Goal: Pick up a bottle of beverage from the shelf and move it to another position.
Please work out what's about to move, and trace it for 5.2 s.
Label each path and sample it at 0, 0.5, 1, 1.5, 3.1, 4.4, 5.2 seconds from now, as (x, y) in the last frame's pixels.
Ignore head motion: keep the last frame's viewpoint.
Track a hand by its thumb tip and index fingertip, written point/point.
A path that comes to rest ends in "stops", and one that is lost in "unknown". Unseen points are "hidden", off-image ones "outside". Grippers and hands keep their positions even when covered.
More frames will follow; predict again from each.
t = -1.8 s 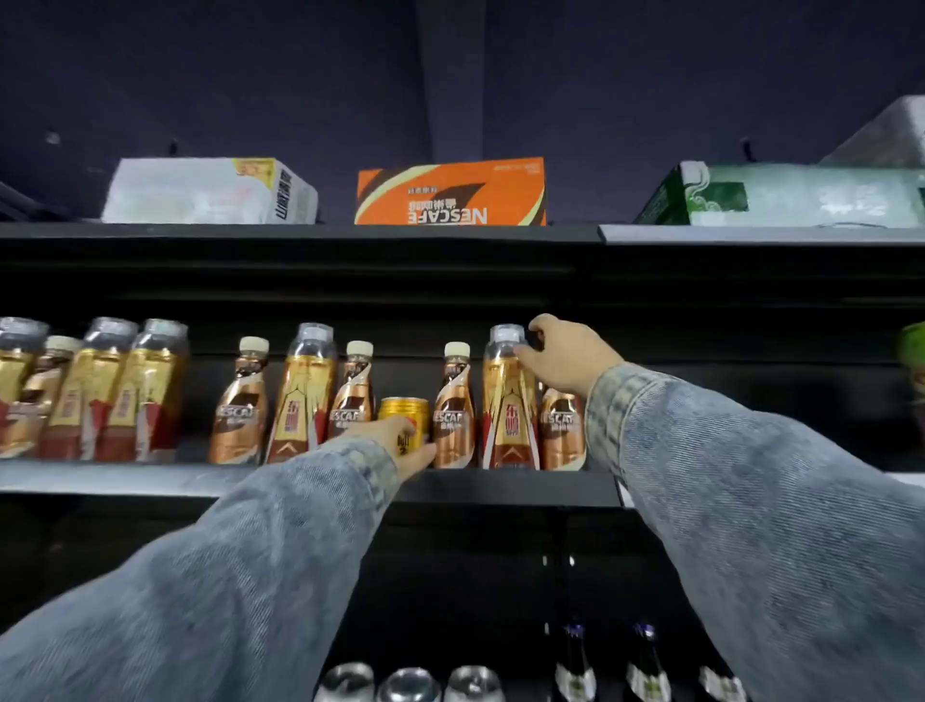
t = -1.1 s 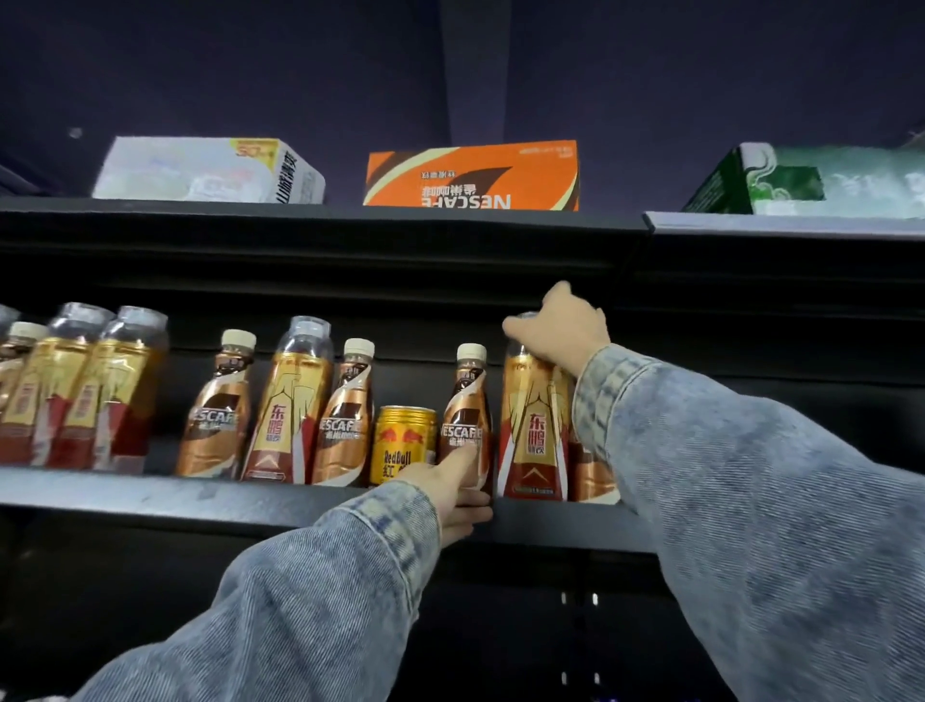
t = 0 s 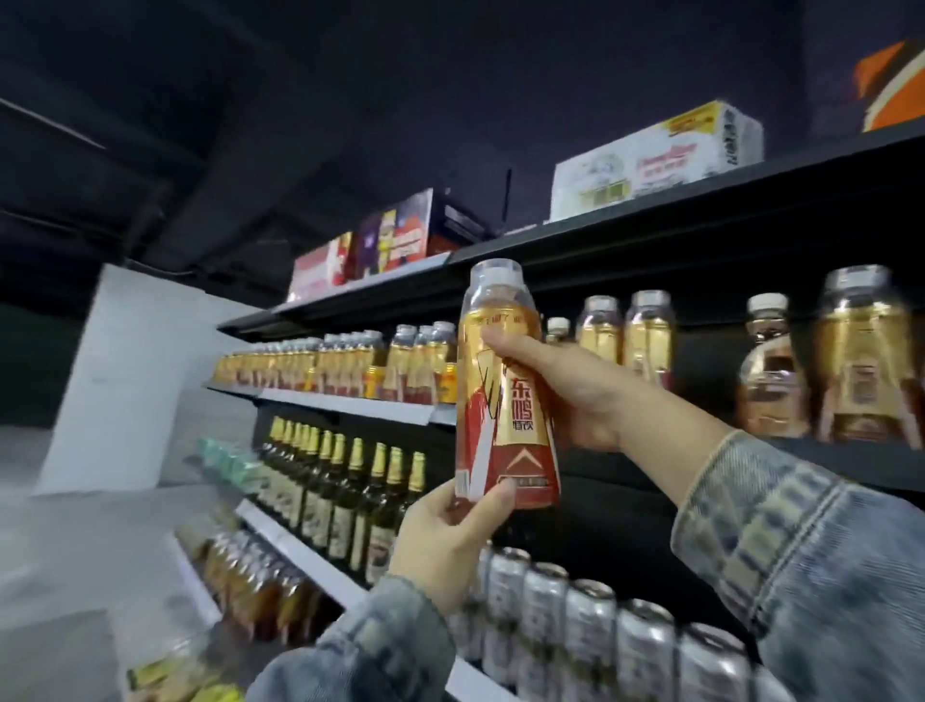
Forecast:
gold and red Dongpeng drink bottle: (504, 388) (353, 359) (352, 346) (311, 347) (269, 337) (290, 366) (262, 364)
brown Nescafe coffee bottle: hidden hidden hidden (214, 366) (253, 366) (228, 385) (205, 371)
left hand: (513, 481)/(513, 480) (335, 395)/(340, 403) (340, 376)/(340, 382) (296, 372)/(296, 377) (255, 332)/(257, 330) (263, 367)/(269, 355) (237, 343)/(252, 343)
right hand: (476, 342)/(481, 373) (325, 326)/(358, 339) (326, 326)/(359, 332) (287, 328)/(320, 335) (252, 327)/(268, 326) (269, 350)/(286, 341) (228, 372)/(239, 371)

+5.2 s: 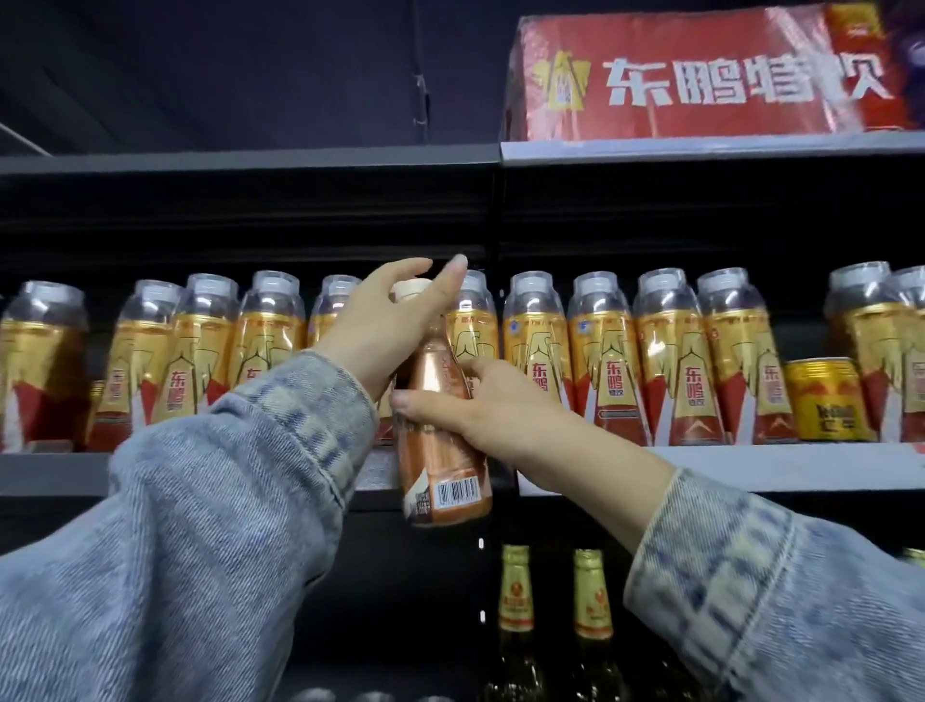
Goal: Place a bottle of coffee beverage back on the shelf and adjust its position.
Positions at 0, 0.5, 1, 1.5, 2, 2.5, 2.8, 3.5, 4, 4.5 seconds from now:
brown Nescafe coffee bottle: (437, 408) outside outside outside outside outside outside outside outside outside
right hand: (390, 400)/(424, 389) (806, 326)/(795, 338) outside outside outside outside outside outside outside outside

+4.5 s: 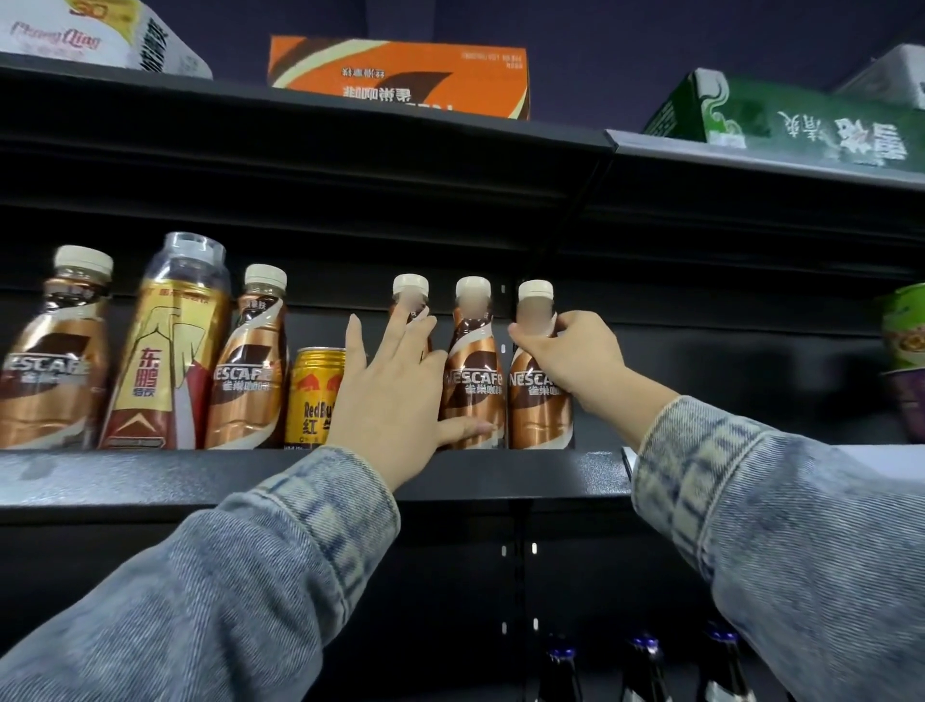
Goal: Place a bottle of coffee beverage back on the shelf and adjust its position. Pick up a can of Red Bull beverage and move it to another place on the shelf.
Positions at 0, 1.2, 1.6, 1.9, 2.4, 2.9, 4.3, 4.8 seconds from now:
gold Red Bull can: (317, 398) (327, 402) (324, 395) (280, 314) outside hidden hidden hidden
brown Nescafe coffee bottle: (539, 371) (504, 309) (504, 309) (504, 309) hidden hidden hidden hidden
left hand: (496, 412)/(447, 344) (298, 410)/(237, 336) (300, 408)/(241, 338) (315, 371)/(275, 345) outside unknown
right hand: (510, 323)/(529, 342) (235, 342)/(300, 341) (249, 377)/(311, 322) (216, 256)/(311, 217) outside unknown

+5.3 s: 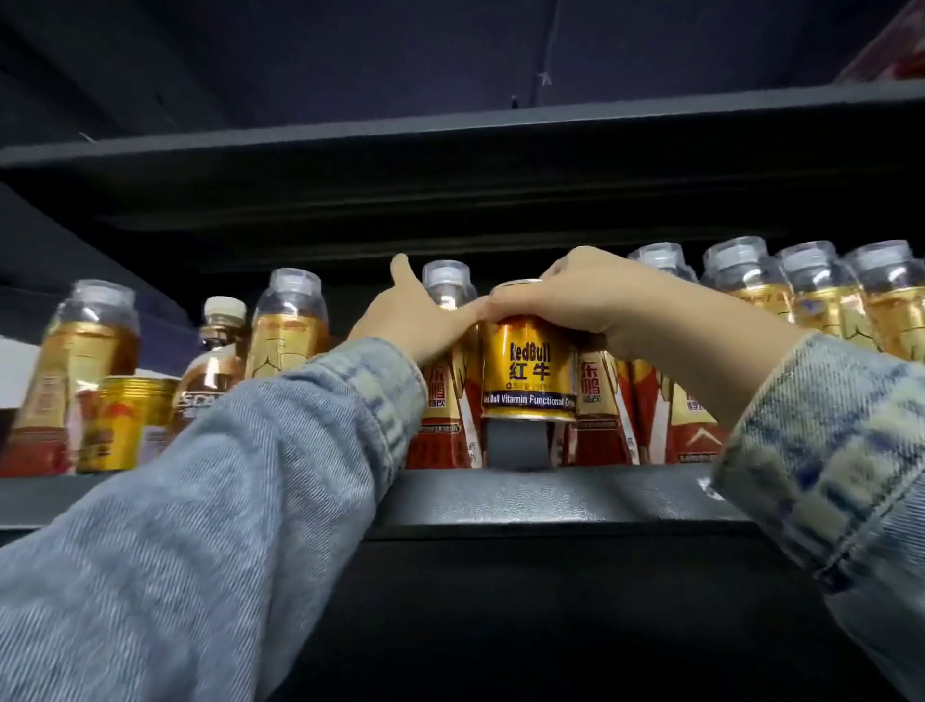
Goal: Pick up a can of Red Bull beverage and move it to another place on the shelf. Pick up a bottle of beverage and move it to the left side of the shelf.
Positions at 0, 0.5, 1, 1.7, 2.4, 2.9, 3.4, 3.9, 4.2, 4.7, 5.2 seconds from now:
gold Red Bull can: (529, 355) (531, 379) (435, 418) (430, 426) (447, 391) hidden hidden hidden hidden hidden hidden
gold and red Dongpeng drink bottle: (445, 369) (427, 269) (387, 208) (404, 232) (761, 320) outside outside outside hidden hidden hidden
left hand: (494, 296)/(400, 251) (454, 184)/(390, 190) (425, 105)/(352, 101) (449, 124)/(381, 125) (888, 146)/(707, 185) outside outside outside unknown
right hand: (463, 311)/(510, 310) (481, 346)/(518, 329) (393, 393)/(426, 388) (385, 404)/(444, 356) (731, 337)/(722, 296) outside outside outside outside unknown

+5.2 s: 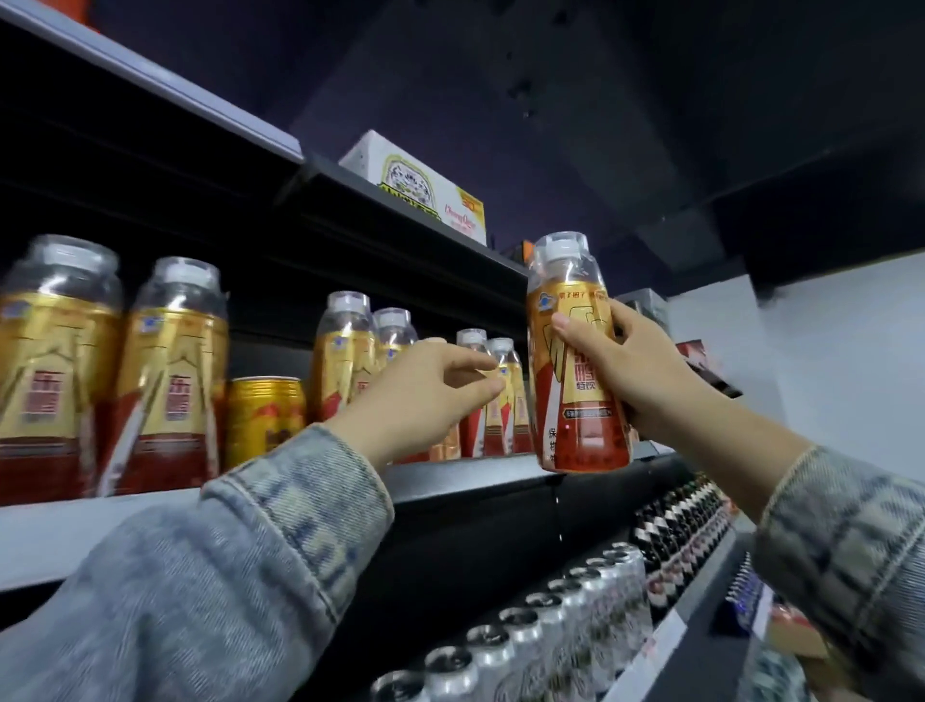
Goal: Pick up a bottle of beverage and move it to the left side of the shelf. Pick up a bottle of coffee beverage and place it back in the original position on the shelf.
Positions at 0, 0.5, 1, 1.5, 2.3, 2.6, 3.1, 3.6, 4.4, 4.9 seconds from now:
gold and red Dongpeng drink bottle: (577, 355) (613, 393) (535, 375) (465, 367) (448, 391) stops
brown Nescafe coffee bottle: hidden (463, 411) (467, 383) (462, 390) (454, 402) (462, 401) (578, 438) (699, 438) (660, 395) (611, 402)
left hand: (509, 381)/(506, 358) (470, 353)/(447, 331) (467, 295)/(439, 288) (467, 291)/(443, 290) (459, 304)/(435, 300) (473, 306)/(453, 304) (580, 352)/(549, 333) (677, 455)/(702, 485) (665, 418)/(650, 423) (616, 422)/(595, 416)
right hand: (549, 316)/(558, 309) (601, 357)/(595, 348) (523, 335)/(519, 333) (448, 322)/(450, 323) (433, 349)/(449, 331) (469, 341)/(467, 332) (556, 421)/(540, 412) (678, 421)/(676, 424) (633, 366)/(637, 379) (588, 377)/(579, 378)

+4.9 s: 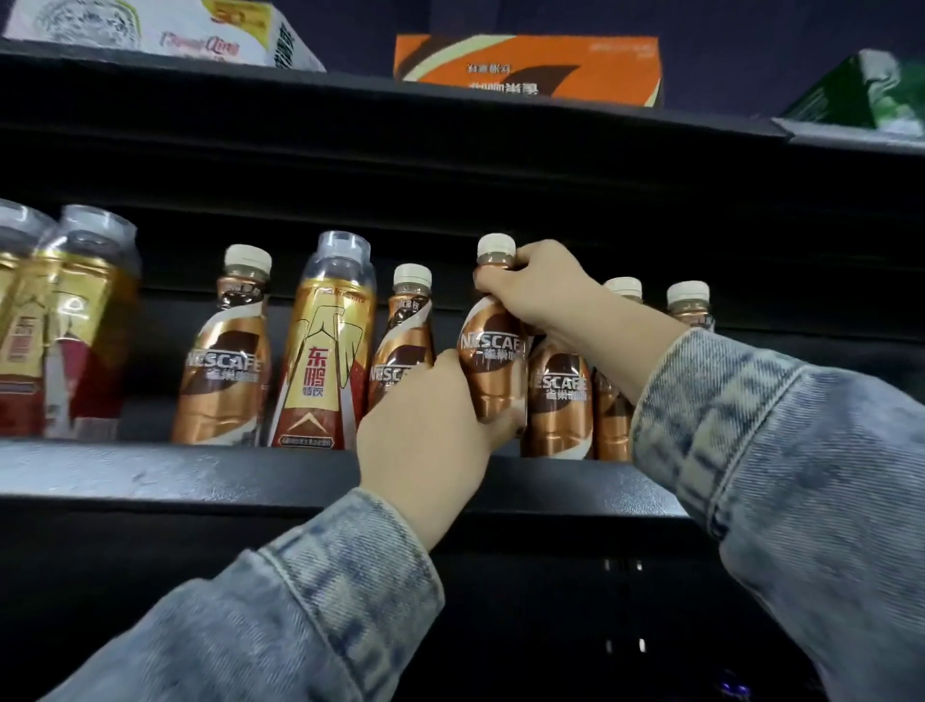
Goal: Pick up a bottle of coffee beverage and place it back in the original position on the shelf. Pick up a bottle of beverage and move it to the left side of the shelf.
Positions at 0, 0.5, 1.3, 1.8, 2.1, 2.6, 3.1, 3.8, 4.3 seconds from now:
brown Nescafe coffee bottle: (493, 333) (492, 367) (488, 370) (471, 383) (471, 383) (471, 383) (471, 383) hidden hidden
gold and red Dongpeng drink bottle: (325, 343) (325, 343) (325, 343) (331, 342) (323, 341) (311, 264) (1, 296) outside hidden
left hand: (527, 394)/(475, 374) (521, 403)/(468, 327) (513, 408)/(468, 333) (351, 400)/(287, 330) (343, 399)/(288, 352) (260, 313)/(288, 358) outside/(26, 431) unknown
right hand: (468, 275)/(484, 286) (457, 301)/(481, 293) (455, 294)/(480, 257) (302, 236)/(363, 232) (303, 234)/(358, 260) (286, 115)/(350, 163) outside/(61, 143) unknown

